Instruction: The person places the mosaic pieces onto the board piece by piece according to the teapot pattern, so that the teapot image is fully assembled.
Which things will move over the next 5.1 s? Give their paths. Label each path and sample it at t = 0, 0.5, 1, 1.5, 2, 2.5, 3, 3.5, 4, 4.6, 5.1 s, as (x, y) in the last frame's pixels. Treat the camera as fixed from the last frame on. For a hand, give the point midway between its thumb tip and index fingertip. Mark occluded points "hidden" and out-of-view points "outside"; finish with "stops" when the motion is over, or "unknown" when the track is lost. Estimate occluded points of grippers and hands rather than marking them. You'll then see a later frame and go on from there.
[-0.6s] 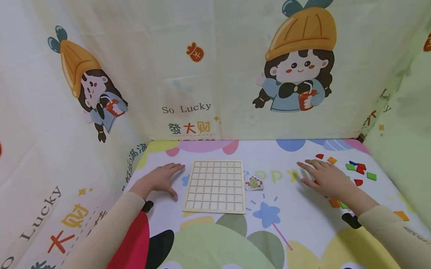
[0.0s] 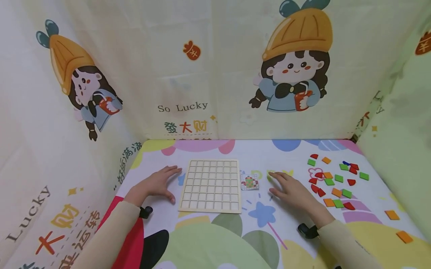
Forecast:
wooden grid board: (211, 185) (211, 185) (211, 185) (211, 185) (217, 184) (223, 184) (228, 184) (233, 184) (243, 184) stops
teapot pattern card: (250, 182) (250, 182) (249, 182) (251, 181) (253, 182) (256, 182) (262, 182) (272, 182) (281, 184) hidden hidden
left hand: (178, 186) (180, 188) (182, 188) (184, 188) (186, 188) (193, 187) unknown
right hand: (270, 184) (257, 181) (253, 182) (254, 183) (256, 182) (259, 183) (267, 184) (276, 184) (285, 186) (274, 186) (273, 182)

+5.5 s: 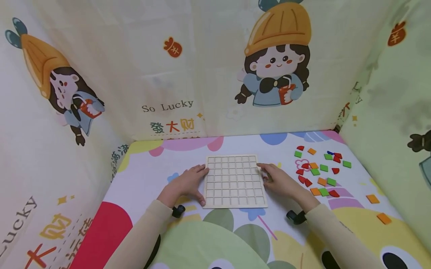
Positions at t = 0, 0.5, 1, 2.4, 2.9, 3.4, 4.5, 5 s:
blue semicircle mosaic piece: (331, 152) (331, 152) hidden (327, 151) (321, 148) (316, 146) (275, 149) (256, 151)
right hand: (260, 175) (274, 164) (308, 149) (334, 153) unknown

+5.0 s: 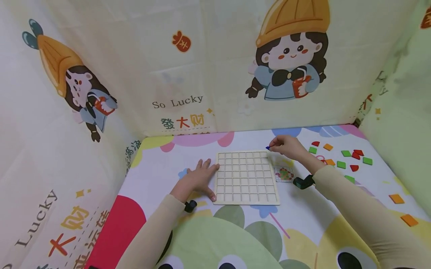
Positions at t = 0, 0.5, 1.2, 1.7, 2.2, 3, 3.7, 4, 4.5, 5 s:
blue semicircle mosaic piece: (268, 148) (253, 151) (242, 154) stops
right hand: (271, 149) (256, 152) (245, 154) (243, 155) (243, 156) (248, 154) (262, 153) (271, 153) (288, 150) (314, 144)

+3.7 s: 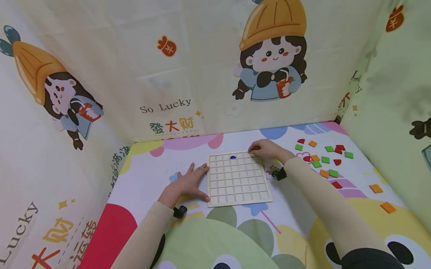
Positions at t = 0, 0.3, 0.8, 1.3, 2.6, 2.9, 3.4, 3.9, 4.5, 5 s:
red quarter-circle mosaic piece: (301, 141) (301, 141) (301, 141) (300, 141) (286, 141) (276, 144) (259, 148) (246, 150) (230, 159) (227, 162)
right hand: (250, 153) (260, 152) (276, 148) (299, 142) (287, 142) (276, 142) (260, 145) (247, 148) (230, 156) (227, 159)

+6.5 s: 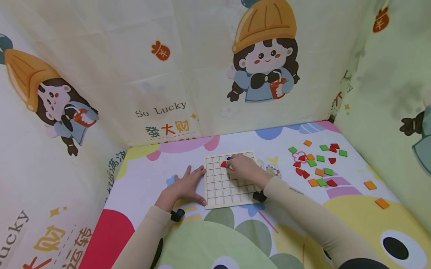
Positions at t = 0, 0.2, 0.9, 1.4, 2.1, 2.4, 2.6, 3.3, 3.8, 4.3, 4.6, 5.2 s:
orange square mosaic piece: (310, 157) (310, 157) (310, 157) (310, 157) (311, 157) (311, 157) (309, 155) (295, 153) (281, 152) (270, 152) (264, 153) (255, 155)
right hand: (228, 170) (235, 168) (264, 160) (292, 156) (315, 159) (315, 160) (313, 159) (298, 156) (283, 154) (272, 155) (266, 154) (256, 157)

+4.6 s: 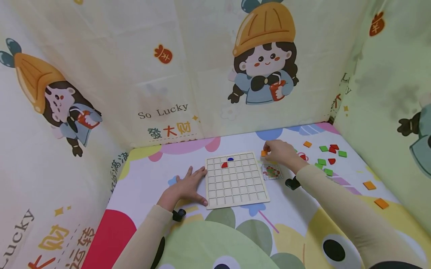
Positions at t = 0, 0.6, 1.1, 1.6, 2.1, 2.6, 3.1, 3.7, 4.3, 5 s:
orange square mosaic piece: (264, 153) (255, 155) (243, 158) (234, 161) (231, 163) stops
right hand: (267, 155) (256, 157) (243, 160) (236, 162) (233, 165) (232, 166) (232, 165) (237, 162) (256, 159) (285, 161)

